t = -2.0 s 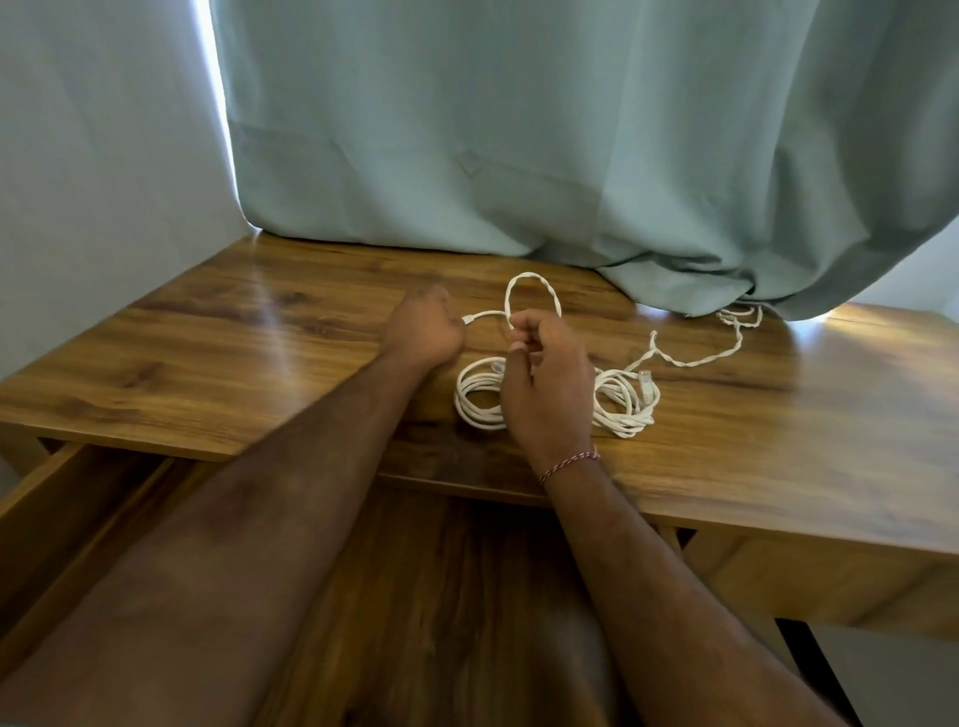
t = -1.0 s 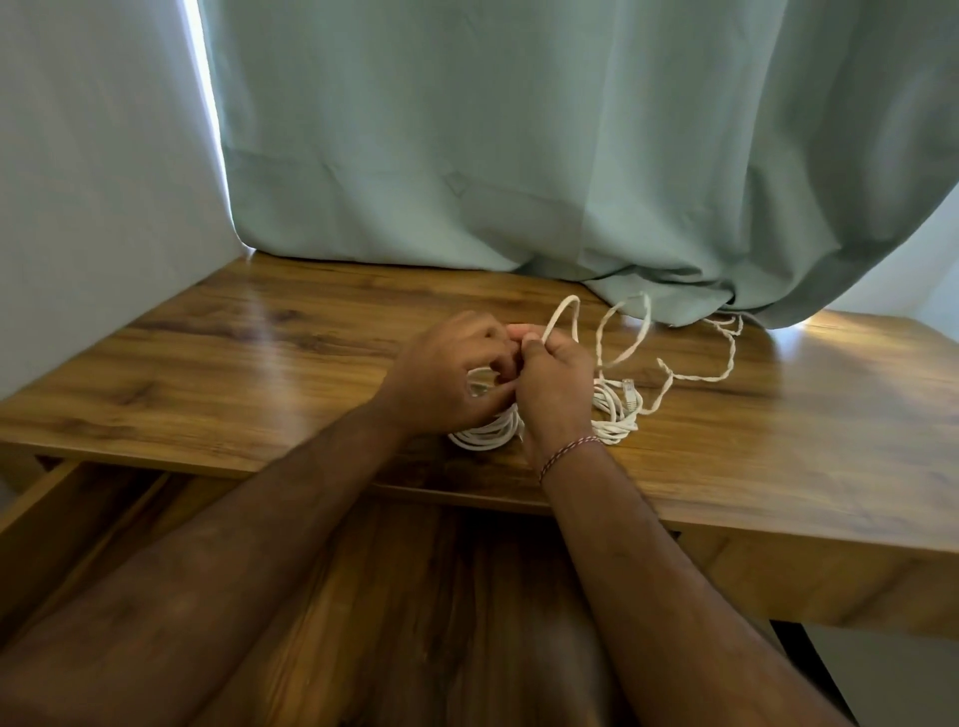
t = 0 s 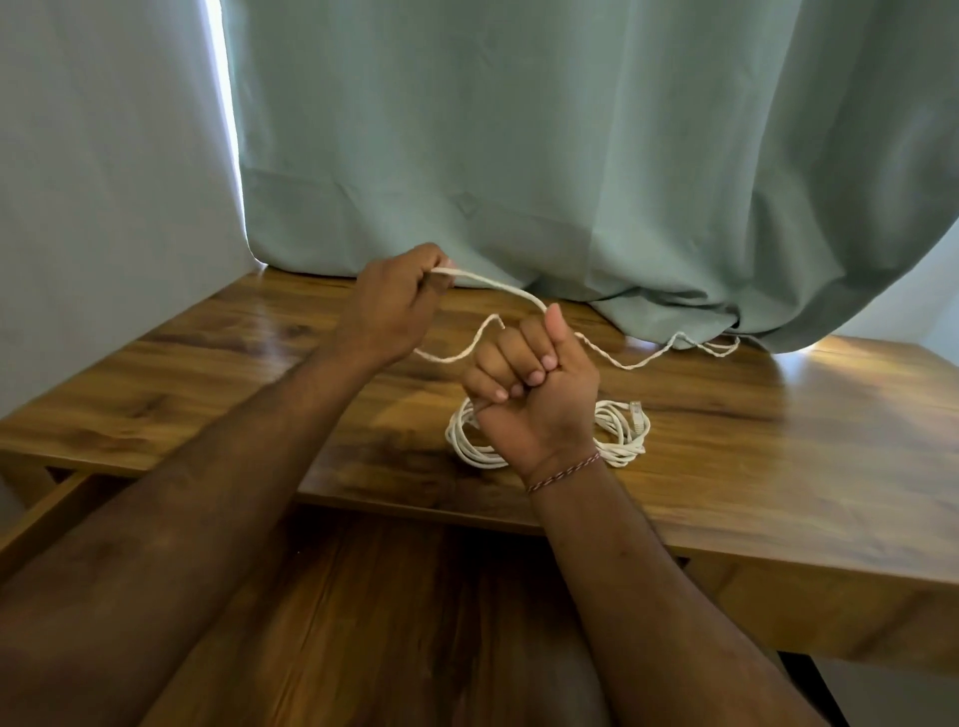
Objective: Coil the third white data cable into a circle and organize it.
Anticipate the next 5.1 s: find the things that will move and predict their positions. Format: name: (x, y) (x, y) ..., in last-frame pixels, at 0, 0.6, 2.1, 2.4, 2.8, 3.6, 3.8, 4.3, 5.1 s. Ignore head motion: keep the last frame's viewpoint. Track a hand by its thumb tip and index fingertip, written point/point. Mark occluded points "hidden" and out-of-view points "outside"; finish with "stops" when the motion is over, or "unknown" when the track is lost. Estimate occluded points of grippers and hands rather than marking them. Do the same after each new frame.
white data cable: (517, 300) (559, 328) (570, 327) (587, 298) (584, 317) (546, 292) (559, 250) (605, 196) (488, 292)
left hand: (442, 267)/(445, 282) (495, 381)/(476, 392) (508, 318)/(514, 316) (541, 315)/(538, 311) (517, 302)/(513, 296) (517, 291)/(521, 280) (507, 271)/(513, 293) (535, 251)/(518, 276) (454, 268)/(447, 275)
right hand: (535, 310)/(542, 365) (534, 328)/(513, 319) (612, 297)/(600, 297) (612, 274)/(586, 250) (563, 319)/(559, 344) (580, 244)/(573, 252) (597, 226)/(588, 210) (588, 194)/(565, 209) (453, 286)/(493, 325)

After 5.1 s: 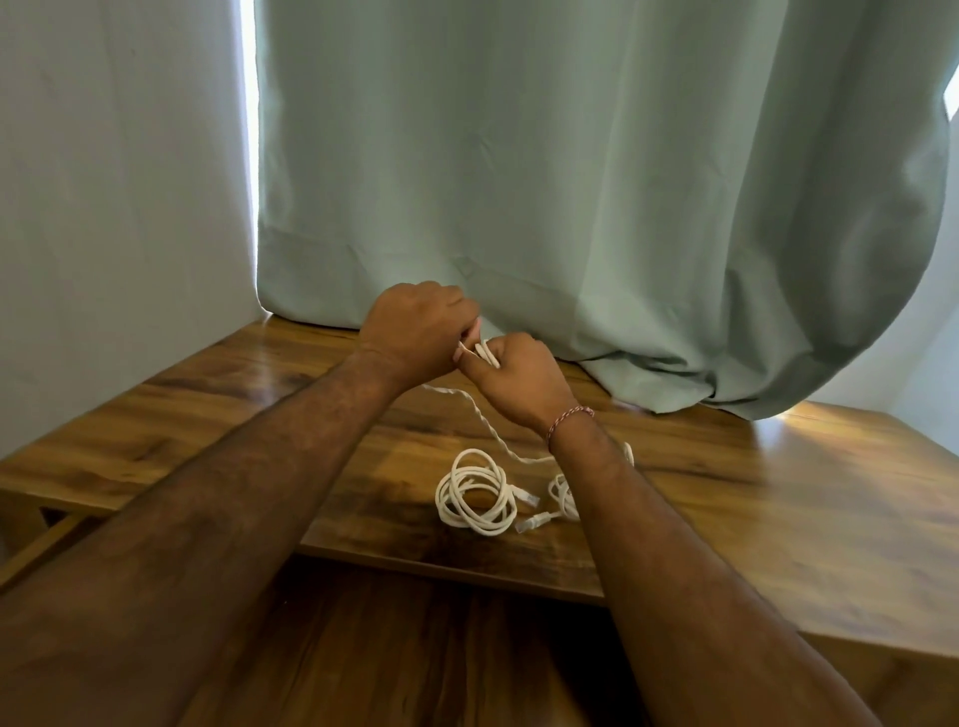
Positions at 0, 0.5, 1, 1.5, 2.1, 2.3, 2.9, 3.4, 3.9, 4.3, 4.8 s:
white data cable: (485, 354) (473, 334) (530, 265) (531, 295) (556, 230) (538, 245) (569, 256) (493, 358) (540, 338) (584, 340) (525, 355)
left hand: (455, 330)/(448, 337) (464, 336)/(456, 328) (512, 303)/(519, 314) (459, 245)/(468, 281) (514, 291)/(507, 304) (500, 285)/(500, 294) (499, 254)/(479, 267) (477, 332)/(471, 335) (512, 350)/(517, 342) (534, 362)/(509, 353) (499, 330)/(513, 313)
right hand: (454, 348)/(490, 386) (503, 314)/(507, 359) (542, 237)/(532, 220) (528, 258)/(517, 268) (537, 236)/(519, 228) (515, 263)/(518, 275) (532, 270)/(559, 290) (491, 360)/(510, 397) (582, 318)/(574, 332) (594, 327)/(580, 328) (505, 343)/(518, 391)

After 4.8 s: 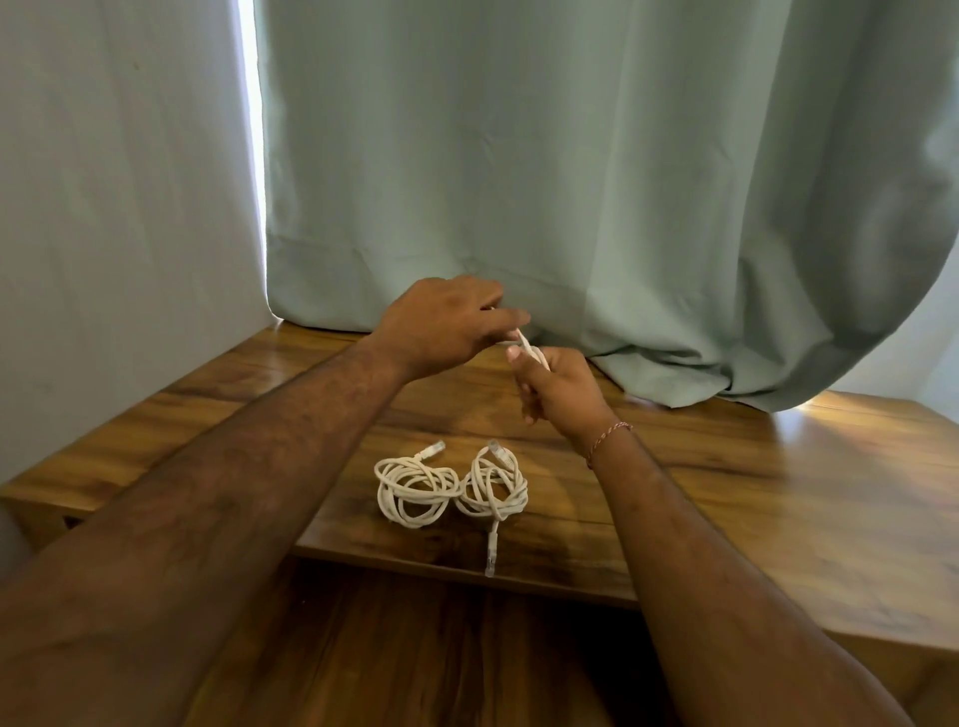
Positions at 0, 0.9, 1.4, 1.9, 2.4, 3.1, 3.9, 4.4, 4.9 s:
white data cable: (532, 352) (583, 338) (534, 359) (507, 398) (489, 409) (495, 420) (480, 426) (491, 416) (476, 428)
left hand: (505, 328)/(519, 310) (503, 372)/(514, 364) (497, 360)/(519, 360) (511, 334)/(500, 364) (477, 377)/(476, 388) (476, 420)/(490, 383) (473, 435)/(475, 400) (497, 453)/(484, 419) (469, 443)/(472, 420)
right hand: (512, 341)/(526, 389) (565, 335)/(548, 346) (514, 349)/(514, 387) (497, 379)/(496, 424) (467, 410)/(471, 439) (490, 419)/(485, 415) (494, 432)/(490, 425) (503, 418)/(496, 405) (486, 440)/(480, 416)

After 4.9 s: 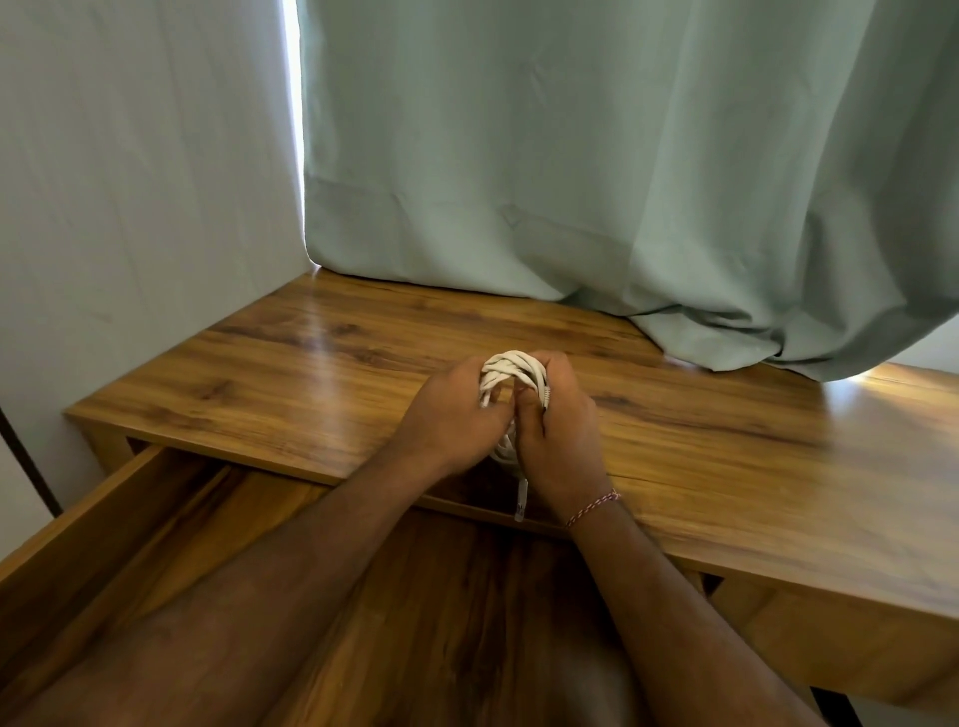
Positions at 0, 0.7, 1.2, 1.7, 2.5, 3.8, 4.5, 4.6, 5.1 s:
white data cable: (514, 375) (533, 375) (549, 378) (474, 390) (483, 405) (547, 370) (534, 364) (533, 363) (548, 392)
left hand: (506, 390)/(510, 367) (514, 387)/(492, 388) (459, 370)/(421, 396) (458, 323)/(446, 334) (473, 349)/(462, 302) (522, 393)/(531, 342) (531, 376)/(550, 410) (522, 369)/(537, 404) (501, 404)/(471, 426)
right hand: (523, 387)/(518, 363) (542, 375)/(541, 364) (565, 382)/(563, 377) (480, 392)/(475, 379) (482, 407)/(479, 344) (551, 362)/(538, 364) (539, 370)/(532, 366) (534, 367)/(530, 365) (563, 389)/(565, 385)

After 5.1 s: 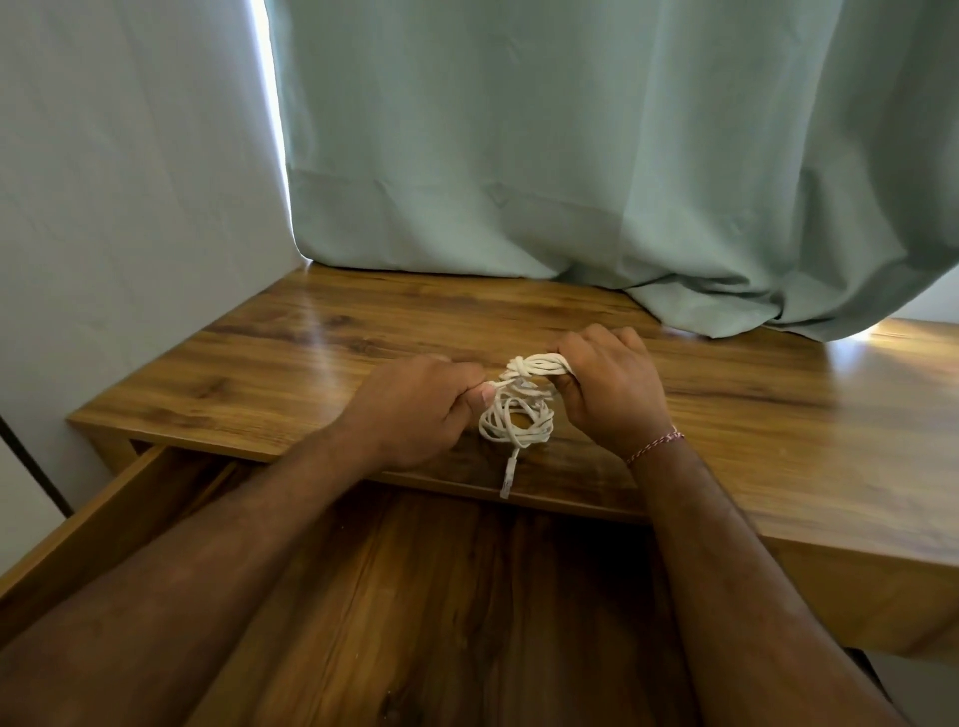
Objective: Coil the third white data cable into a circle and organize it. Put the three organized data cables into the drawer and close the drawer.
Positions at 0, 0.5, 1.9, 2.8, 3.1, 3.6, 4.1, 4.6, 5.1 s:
white data cable: (536, 369) (507, 353) (532, 532) (539, 571) (532, 604) stops
white data cable: (517, 418) (517, 418) (517, 418) (517, 418) (517, 418) (495, 421) (492, 447) outside outside
left hand: (489, 383)/(460, 407) (473, 358)/(470, 313) (504, 544)/(527, 506) (507, 569)/(554, 502) (491, 610)/(508, 596) (457, 410)/(477, 370) (464, 446)/(495, 402) (505, 722)/(533, 695) (457, 649)/(495, 645)
right hand: (552, 365)/(555, 360) (508, 355)/(516, 358) (559, 563)/(540, 519) (559, 613)/(535, 537) (564, 523)/(559, 521) (520, 453)/(508, 394) (511, 471)/(502, 442) outside outside/(492, 697)

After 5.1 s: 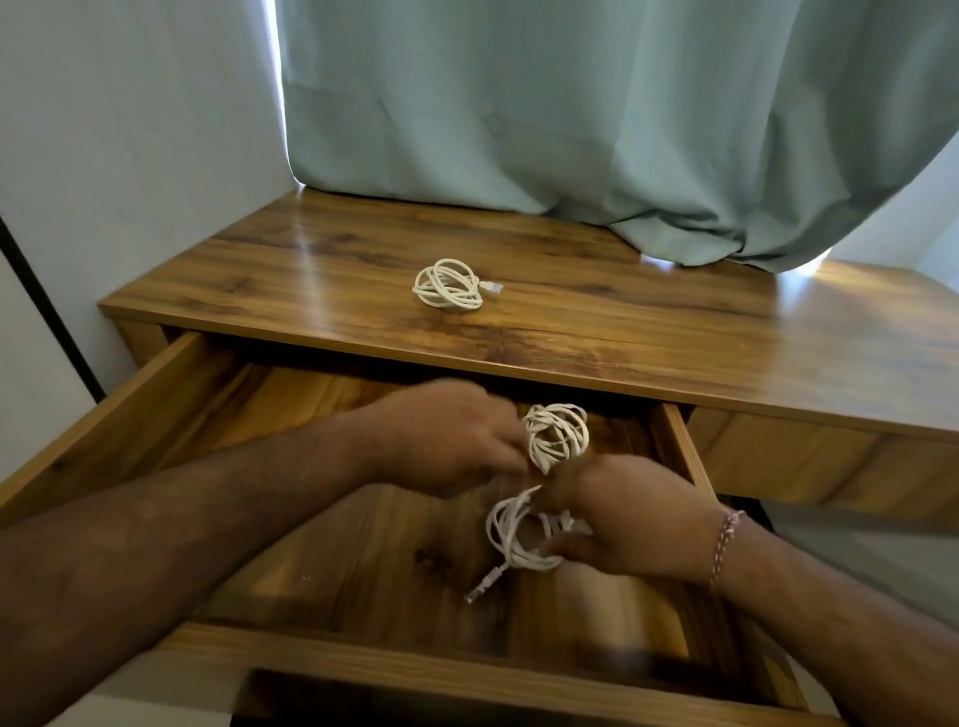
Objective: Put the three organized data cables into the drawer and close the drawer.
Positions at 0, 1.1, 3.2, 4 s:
white data cable: (527, 531) (516, 515) (516, 515) hidden
white data cable: (450, 285) (399, 371) (372, 427) hidden
wooden drawer: (412, 517) (412, 517) (412, 517) (427, 418)
left hand: (494, 467)/(522, 468) (371, 383)/(387, 366) (360, 625)/(388, 571) (424, 419)/(426, 341)
right hand: (534, 540)/(520, 504) (430, 397)/(425, 386) (413, 438)/(410, 436) (467, 430)/(456, 399)

